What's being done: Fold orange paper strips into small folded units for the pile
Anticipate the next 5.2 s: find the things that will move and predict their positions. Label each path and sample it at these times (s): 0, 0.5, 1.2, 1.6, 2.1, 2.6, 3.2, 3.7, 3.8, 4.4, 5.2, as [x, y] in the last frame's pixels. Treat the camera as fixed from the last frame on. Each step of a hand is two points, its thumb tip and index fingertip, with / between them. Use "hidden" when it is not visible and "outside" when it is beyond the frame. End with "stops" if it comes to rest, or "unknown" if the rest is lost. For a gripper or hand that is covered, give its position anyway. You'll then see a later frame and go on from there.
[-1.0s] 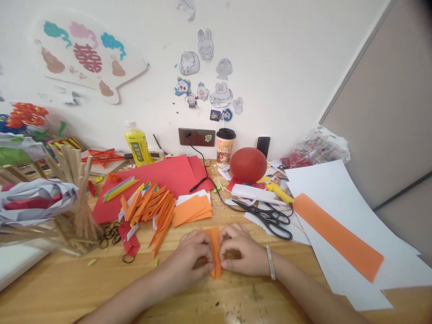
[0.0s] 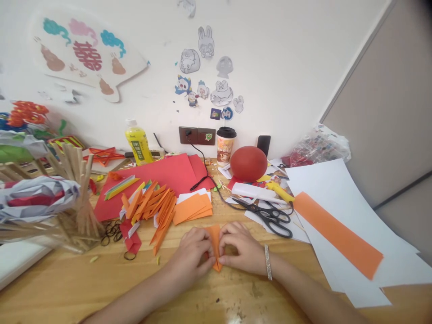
small orange paper piece: [215, 245] [216, 244] [217, 243] [217, 248] [216, 244] [220, 255] [214, 246] [214, 238] [213, 242] stops
left hand: [214, 256]/[212, 263] [217, 257]/[213, 262] [216, 256]/[211, 260] [213, 257]/[210, 259] [197, 238]/[210, 235] [196, 254]/[218, 249] [208, 261]/[215, 262] [212, 253]/[213, 255] [210, 256]/[215, 254] [210, 259]/[216, 265] [211, 251]/[210, 258]
right hand: [217, 264]/[222, 257] [216, 263]/[222, 255] [216, 272]/[220, 254] [223, 252]/[221, 245] [227, 268]/[222, 236] [234, 234]/[233, 230] [221, 264]/[217, 256] [219, 257]/[221, 254] [223, 250]/[223, 254] stops

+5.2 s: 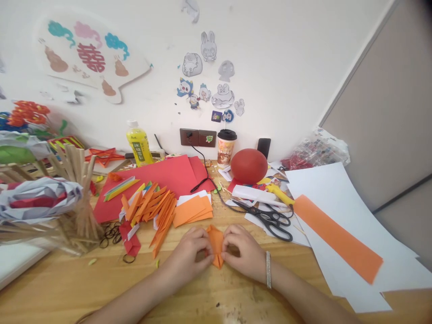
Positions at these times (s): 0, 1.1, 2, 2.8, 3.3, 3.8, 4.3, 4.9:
left hand: [212, 255]/[211, 261] [213, 249]/[210, 255] [213, 244]/[212, 249] [215, 244]/[209, 254] [213, 246]/[211, 254] stops
right hand: [224, 255]/[224, 256] [221, 257]/[219, 245] [217, 259]/[218, 245] [220, 249]/[222, 249] [221, 247]/[222, 248] [218, 253]/[221, 248] [218, 260]/[220, 245] [220, 256]/[220, 242]

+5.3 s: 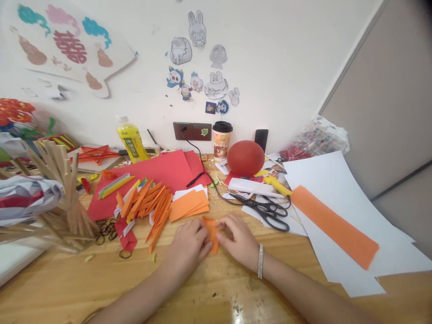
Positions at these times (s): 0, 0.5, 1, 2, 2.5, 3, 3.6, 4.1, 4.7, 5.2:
left hand: [208, 242]/[205, 245] [210, 242]/[206, 246] [200, 232]/[206, 228] [203, 235]/[206, 238] [203, 232]/[201, 238] [202, 234]/[201, 240] [204, 233]/[202, 236] [199, 240]/[208, 238] [201, 240]/[202, 228] [204, 240]/[204, 231]
right hand: [219, 238]/[217, 230] [222, 236]/[216, 231] [222, 248]/[217, 235] [223, 234]/[224, 236] [225, 231]/[228, 234] [224, 235]/[227, 236] [224, 231]/[229, 234] [225, 232]/[229, 229] [219, 257]/[214, 249] [223, 240]/[216, 239]

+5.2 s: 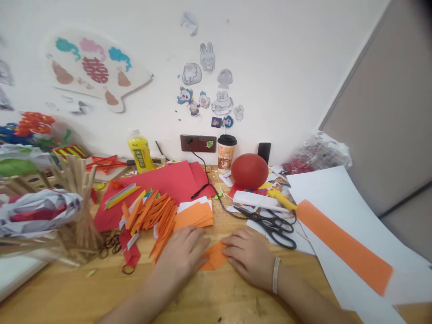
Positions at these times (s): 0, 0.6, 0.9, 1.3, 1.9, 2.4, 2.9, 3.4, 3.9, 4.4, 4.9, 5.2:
small orange paper piece: [215, 256] [219, 239] [219, 240] [218, 244] [218, 243] [218, 240] [218, 239] [219, 241] [218, 238] [217, 240] stops
left hand: [209, 256]/[210, 246] [205, 256]/[212, 239] [205, 256]/[213, 245] [206, 258]/[211, 257] [212, 250]/[214, 251] [211, 246]/[212, 250] [205, 245]/[206, 250] [206, 242]/[210, 242] [203, 247]/[224, 242] [201, 253]/[211, 247] [213, 246]/[215, 248] [212, 247]/[214, 252]
right hand: [229, 256]/[222, 255] [229, 246]/[227, 244] [231, 242]/[227, 240] [232, 244]/[226, 243] [230, 242]/[229, 247] [230, 243]/[232, 247] [230, 241]/[233, 244] [229, 238]/[234, 242] [229, 241]/[232, 237] [233, 238]/[232, 237] [228, 240]/[229, 243] [227, 242]/[226, 246]

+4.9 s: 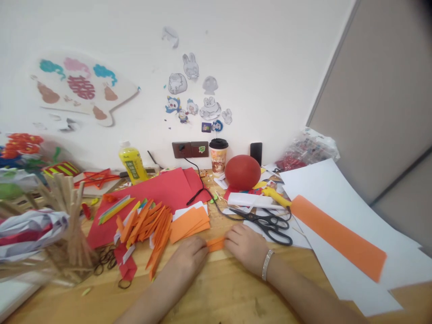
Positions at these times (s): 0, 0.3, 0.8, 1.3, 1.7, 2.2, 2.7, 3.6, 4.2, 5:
small orange paper piece: [215, 244] [215, 246] [214, 248] [216, 244] [214, 248] [207, 249] [204, 249] hidden hidden hidden
small orange paper piece: [189, 222] [189, 222] [189, 222] [189, 222] [189, 222] [189, 222] [189, 222] [189, 222] [204, 240] [216, 252]
left hand: [209, 251]/[212, 253] [208, 252]/[212, 257] [204, 246]/[207, 248] [219, 280]/[224, 251] [199, 290]/[206, 259] [186, 296]/[199, 266] [185, 278]/[186, 282] [171, 236]/[178, 223] [188, 254]/[198, 247] [215, 291]/[224, 273]
right hand: [226, 243]/[227, 246] [224, 246]/[224, 250] [224, 243]/[222, 246] [224, 248]/[218, 242] [232, 256]/[224, 240] [231, 253]/[225, 241] [224, 256]/[218, 249] [228, 247]/[220, 249] [229, 246]/[220, 237] [223, 255]/[219, 253]

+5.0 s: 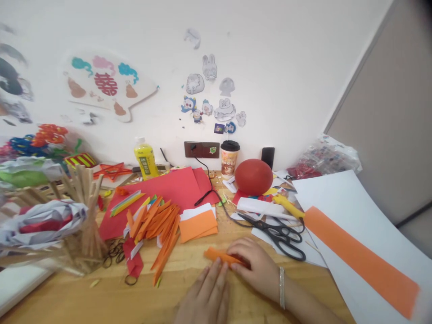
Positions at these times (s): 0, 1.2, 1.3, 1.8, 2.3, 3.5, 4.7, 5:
small orange paper piece: [224, 258] [226, 261] [226, 261] [226, 260] [226, 262] [216, 267] [224, 264] [224, 263]
left hand: [221, 300]/[231, 281] [215, 302]/[229, 268] [215, 301]/[229, 267] [217, 303]/[230, 268] [212, 304]/[214, 266] [220, 272]/[221, 277] [221, 277]/[220, 284] [222, 275]/[221, 281]
right hand: [231, 262]/[226, 259] [238, 265]/[223, 253] [237, 264]/[223, 254] [228, 265]/[223, 257] [241, 275]/[230, 251] [231, 270]/[221, 277] [231, 282]/[236, 278] [230, 279]/[234, 276]

